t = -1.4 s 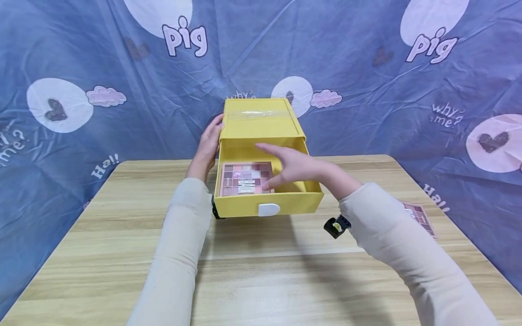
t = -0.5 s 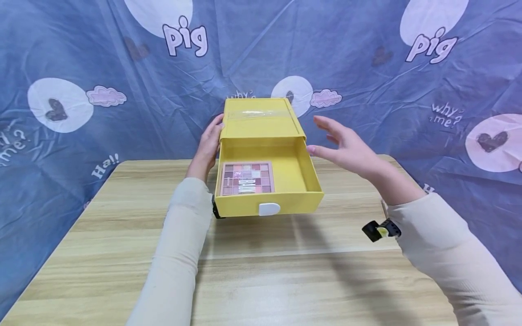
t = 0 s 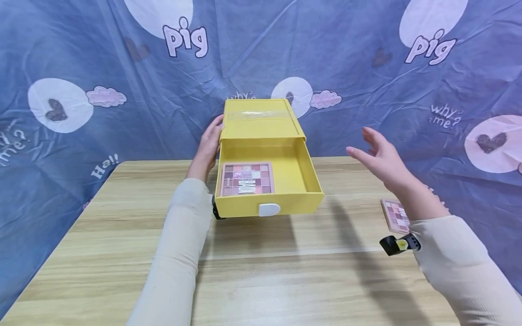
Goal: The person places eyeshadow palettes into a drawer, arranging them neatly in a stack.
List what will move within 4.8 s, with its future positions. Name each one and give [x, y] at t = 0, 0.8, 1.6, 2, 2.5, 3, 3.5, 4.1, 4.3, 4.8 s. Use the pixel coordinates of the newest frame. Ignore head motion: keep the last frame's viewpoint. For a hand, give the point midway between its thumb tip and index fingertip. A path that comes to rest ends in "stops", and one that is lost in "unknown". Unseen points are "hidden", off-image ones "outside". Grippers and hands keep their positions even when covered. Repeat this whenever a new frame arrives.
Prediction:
pink eyeshadow palette: [401, 216] [401, 216] [401, 216] [401, 216] [404, 215] [403, 215] [401, 214] [385, 207] [381, 204] [369, 190]
right hand: [365, 136] [384, 182] [401, 206] [409, 218] [417, 228] [420, 229] [418, 227] [401, 220] [396, 216] [387, 201]

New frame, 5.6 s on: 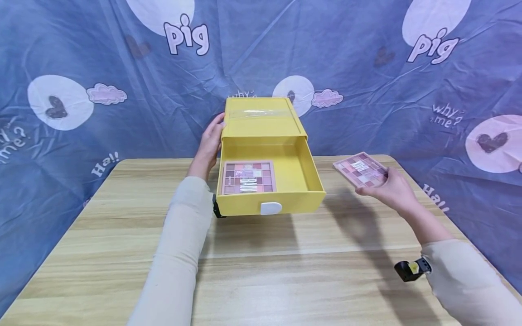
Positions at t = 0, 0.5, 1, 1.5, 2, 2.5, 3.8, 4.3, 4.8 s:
pink eyeshadow palette: [361, 171] [356, 162] [352, 149] [345, 137] [330, 132] [310, 134] [265, 154] [258, 167] [256, 171]
right hand: [377, 181] [372, 172] [371, 158] [367, 143] [352, 136] [333, 137] [289, 155] [280, 165] [277, 168]

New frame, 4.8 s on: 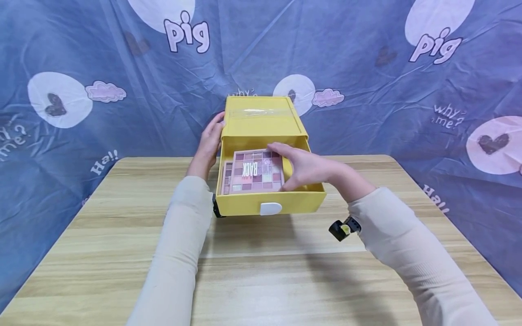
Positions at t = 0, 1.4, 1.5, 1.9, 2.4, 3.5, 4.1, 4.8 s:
right hand: [278, 168] [269, 175] [269, 175] [273, 168] [278, 157] [283, 223] [269, 233] [266, 222]

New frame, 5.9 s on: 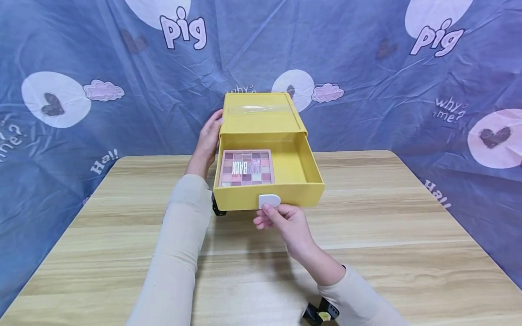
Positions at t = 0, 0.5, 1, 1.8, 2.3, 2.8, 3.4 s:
yellow drawer with white handle: [268, 176] [268, 169] [267, 162] [265, 153] [264, 148] stops
right hand: [267, 212] [267, 202] [269, 187] [265, 167] [264, 160] [262, 156] [261, 154]

